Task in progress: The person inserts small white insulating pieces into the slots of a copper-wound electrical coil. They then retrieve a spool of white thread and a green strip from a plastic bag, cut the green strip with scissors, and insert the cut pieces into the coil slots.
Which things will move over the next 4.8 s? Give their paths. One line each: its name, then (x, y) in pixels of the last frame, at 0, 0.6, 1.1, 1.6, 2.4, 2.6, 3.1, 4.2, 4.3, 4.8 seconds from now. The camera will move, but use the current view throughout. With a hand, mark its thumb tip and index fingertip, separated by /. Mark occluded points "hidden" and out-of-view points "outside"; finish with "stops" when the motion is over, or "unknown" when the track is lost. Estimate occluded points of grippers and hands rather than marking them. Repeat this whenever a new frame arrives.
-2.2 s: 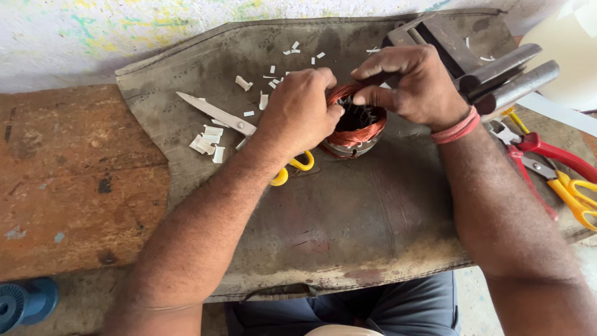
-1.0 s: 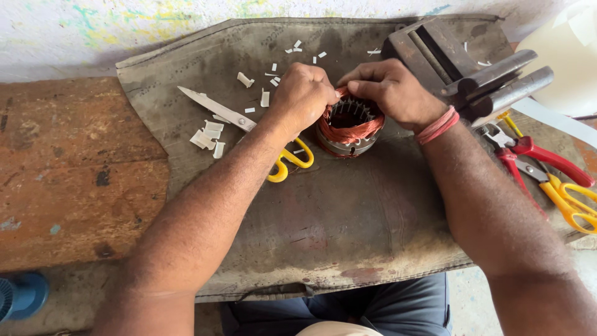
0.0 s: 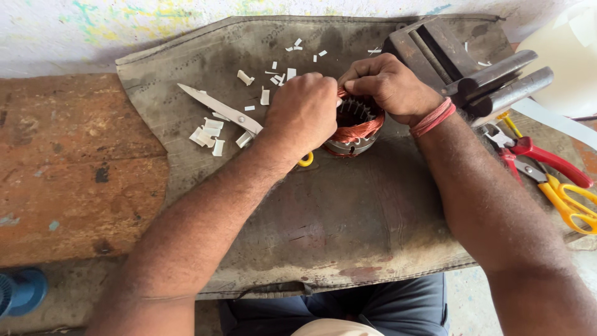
copper-wound stator coil: (352, 121) (351, 122) (353, 120) (352, 121) (350, 118) (346, 116) (352, 104) (347, 108) (347, 109) (343, 108)
left hand: (331, 101)/(325, 100) (331, 108)/(327, 99) (330, 102)/(330, 91) (330, 100)/(331, 95) (330, 81)/(339, 77) (344, 105)/(348, 98) (346, 143)/(348, 118) (350, 116)/(341, 115) (349, 112)/(344, 113) (343, 127)/(345, 114)
right hand: (349, 87)/(340, 90) (347, 102)/(344, 85) (357, 102)/(354, 83) (362, 95)/(356, 88) (357, 162)/(356, 137) (373, 141)/(359, 102) (362, 138)/(359, 103) (353, 123)/(355, 105) (353, 123)/(356, 105) (342, 130)/(359, 105)

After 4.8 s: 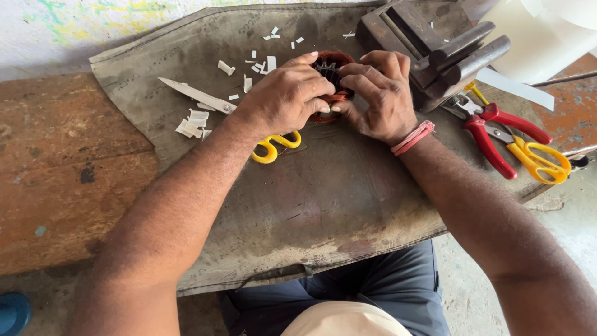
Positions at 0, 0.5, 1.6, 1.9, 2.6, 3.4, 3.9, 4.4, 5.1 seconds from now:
copper-wound stator coil: (328, 86) (332, 85) (324, 84) (329, 86) (326, 85) (325, 89) (327, 89) (338, 88) (341, 87)
left hand: (330, 105)/(331, 92) (333, 101)/(334, 92) (342, 102)/(332, 96) (323, 105)/(327, 90) (321, 85)/(327, 58) (288, 34)/(288, 23) (321, 140)/(327, 89) (334, 116)/(339, 92) (334, 96)/(340, 85)
right hand: (330, 107)/(344, 81) (337, 112)/(346, 80) (342, 93)/(340, 87) (342, 111)/(342, 80) (346, 104)/(349, 85) (351, 85)/(338, 82) (330, 124)/(337, 97) (346, 114)/(350, 85) (343, 104)/(354, 83)

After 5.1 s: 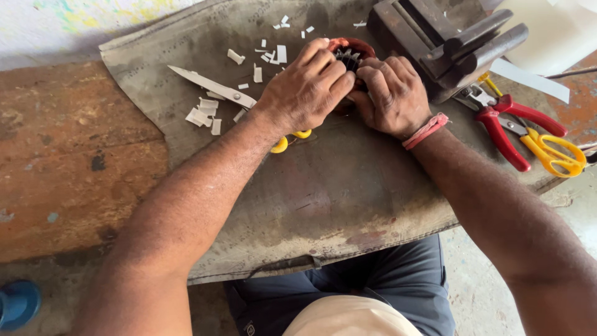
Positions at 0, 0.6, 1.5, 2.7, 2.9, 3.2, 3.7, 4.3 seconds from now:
left hand: (340, 84)/(346, 74) (342, 85)/(344, 78) (349, 93)/(345, 83) (355, 83)/(317, 29) (355, 88)/(317, 36) (358, 101)/(316, 36) (351, 78)/(317, 32) (340, 77)/(316, 37)
right hand: (349, 92)/(360, 70) (349, 92)/(357, 70) (352, 91)/(355, 71) (362, 76)/(375, 46) (359, 75)/(373, 43) (355, 77)/(370, 45) (375, 50)/(379, 33) (344, 55)/(337, 39)

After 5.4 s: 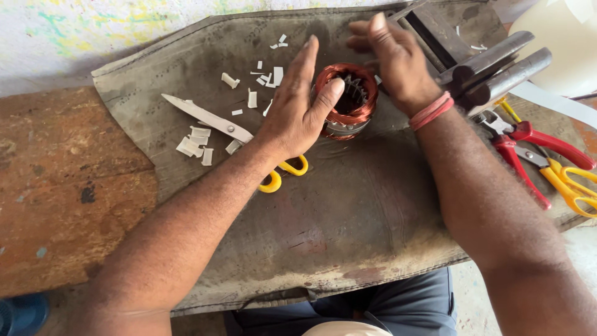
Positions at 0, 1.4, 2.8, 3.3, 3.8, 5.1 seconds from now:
copper-wound stator coil: (345, 100) (336, 102) (345, 102) (342, 116) (344, 114) (344, 111)
left hand: (338, 87)/(311, 40) (279, 40)/(274, 21) (328, 93)/(321, 37) (319, 87)/(317, 74) (329, 135)/(334, 119) (357, 109)/(352, 68)
right hand: (378, 18)/(353, 25) (327, 84)/(318, 65) (382, 86)/(383, 86) (366, 105)/(370, 93) (336, 144)/(341, 127) (373, 107)/(371, 94)

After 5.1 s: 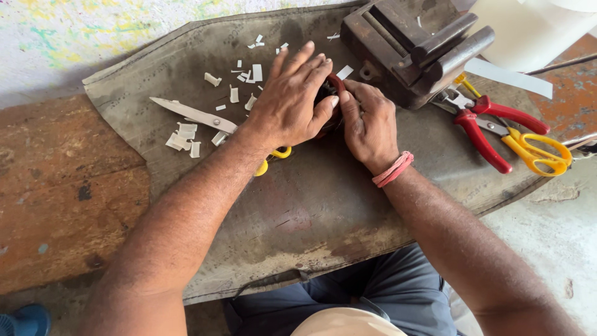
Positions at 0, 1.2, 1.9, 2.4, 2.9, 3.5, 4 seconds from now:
copper-wound stator coil: (320, 102) (319, 101) (317, 99) (314, 87) stops
left hand: (332, 99)/(324, 63) (330, 101)/(316, 65) (312, 78)/(282, 78) (301, 55)/(289, 60) (324, 130)/(286, 130) (299, 112)/(288, 123) (307, 118)/(301, 122)
right hand: (343, 94)/(341, 84) (340, 93)/(343, 86) (361, 76)/(351, 80) (360, 76)/(352, 78) (362, 72)/(356, 83) (354, 73)/(352, 89) (353, 75)/(352, 89)

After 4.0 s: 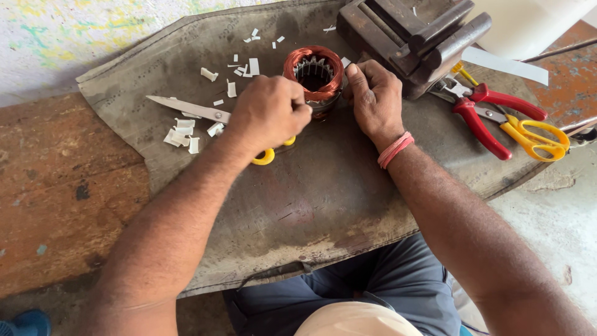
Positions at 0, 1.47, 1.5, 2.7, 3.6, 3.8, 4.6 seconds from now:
left hand: (305, 110)/(299, 114) (313, 120)/(289, 114) (315, 120)/(290, 112) (244, 44)/(249, 53) (292, 125)/(290, 123) (286, 121)/(282, 121) (316, 104)/(317, 83)
right hand: (351, 65)/(350, 80) (355, 66)/(354, 72) (355, 66)/(354, 72) (352, 67)/(358, 82) (350, 68)/(356, 81) (345, 78)/(356, 73) (320, 102)/(328, 73)

